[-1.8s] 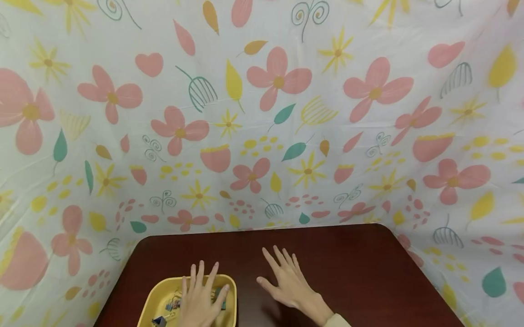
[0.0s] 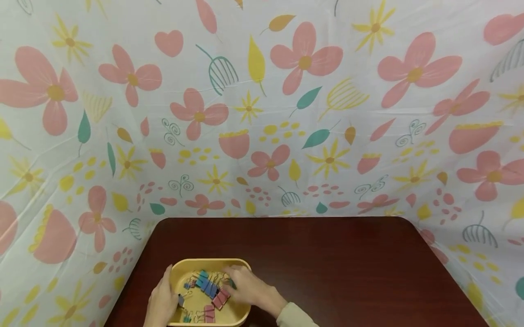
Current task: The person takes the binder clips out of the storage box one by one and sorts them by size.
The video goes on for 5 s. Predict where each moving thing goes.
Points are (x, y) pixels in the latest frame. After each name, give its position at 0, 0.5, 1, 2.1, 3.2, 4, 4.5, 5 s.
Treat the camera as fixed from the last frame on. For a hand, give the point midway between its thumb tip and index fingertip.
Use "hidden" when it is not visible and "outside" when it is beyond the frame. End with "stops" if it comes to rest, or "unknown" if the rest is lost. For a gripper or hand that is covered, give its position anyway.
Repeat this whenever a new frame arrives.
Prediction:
large teal binder clip: (232, 283) (232, 288) (232, 292) (254, 258) (275, 258) stops
right hand: (229, 277) (231, 279) (231, 280) (260, 242) (282, 244) (271, 232) (245, 235) (217, 253)

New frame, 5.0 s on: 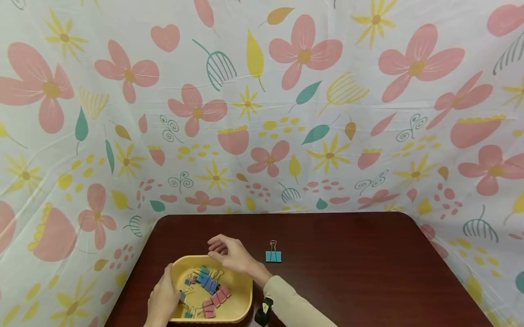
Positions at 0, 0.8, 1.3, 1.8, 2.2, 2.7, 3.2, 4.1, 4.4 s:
large pink binder clip: (220, 296) (220, 296) (221, 298) (223, 294) (225, 290) (220, 275) (235, 246) (274, 235) (288, 242)
right hand: (217, 249) (215, 286) (220, 282) unknown

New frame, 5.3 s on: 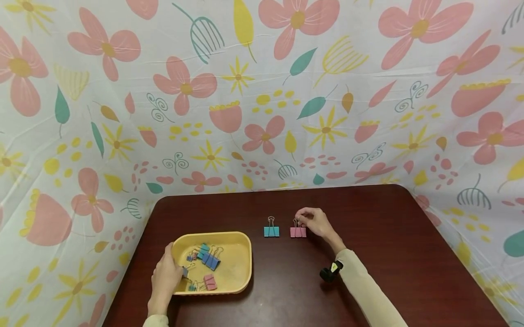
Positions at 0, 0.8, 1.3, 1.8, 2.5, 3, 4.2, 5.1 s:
large blue binder clip: (211, 262) (211, 262) (211, 262) (211, 262) (210, 261) (209, 260) (246, 230) (293, 218)
right hand: (305, 217) (291, 201) (249, 213) (216, 240) (217, 252) (218, 246) (251, 215) (300, 204)

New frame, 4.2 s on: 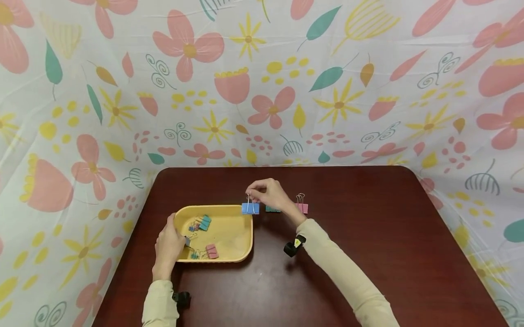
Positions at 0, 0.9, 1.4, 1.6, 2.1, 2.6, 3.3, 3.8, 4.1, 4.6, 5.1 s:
large blue binder clip: (251, 208) (298, 199) (318, 206) (320, 210) stops
right hand: (256, 193) (306, 185) (326, 192) (327, 195) (328, 197) (330, 195) (314, 171) (266, 178) (239, 188) (213, 203) (200, 222)

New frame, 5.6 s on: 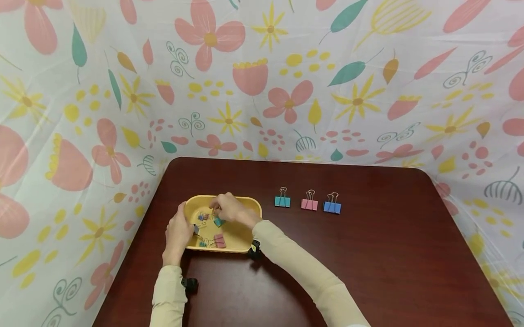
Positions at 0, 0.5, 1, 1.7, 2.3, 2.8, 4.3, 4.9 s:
medium teal binder clip: (219, 221) (222, 214) (242, 201) (274, 208) (281, 224) stops
right hand: (220, 209) (229, 202) (248, 188) (280, 194) (288, 212) (283, 199) (215, 235) (224, 241)

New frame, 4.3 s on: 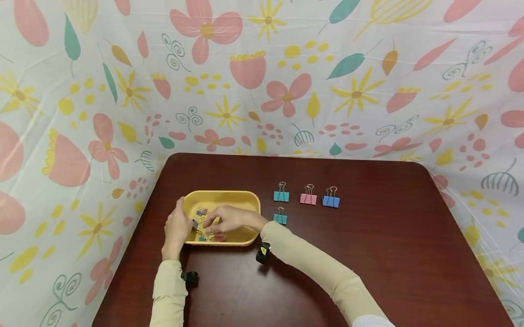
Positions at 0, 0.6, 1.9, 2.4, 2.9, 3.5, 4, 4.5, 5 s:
medium pink binder clip: (219, 236) (220, 237) (260, 194) (287, 199) (305, 215) (306, 222) stops
right hand: (214, 230) (224, 236) (269, 183) (298, 188) (316, 204) (318, 208) (308, 191) (269, 185) (235, 189)

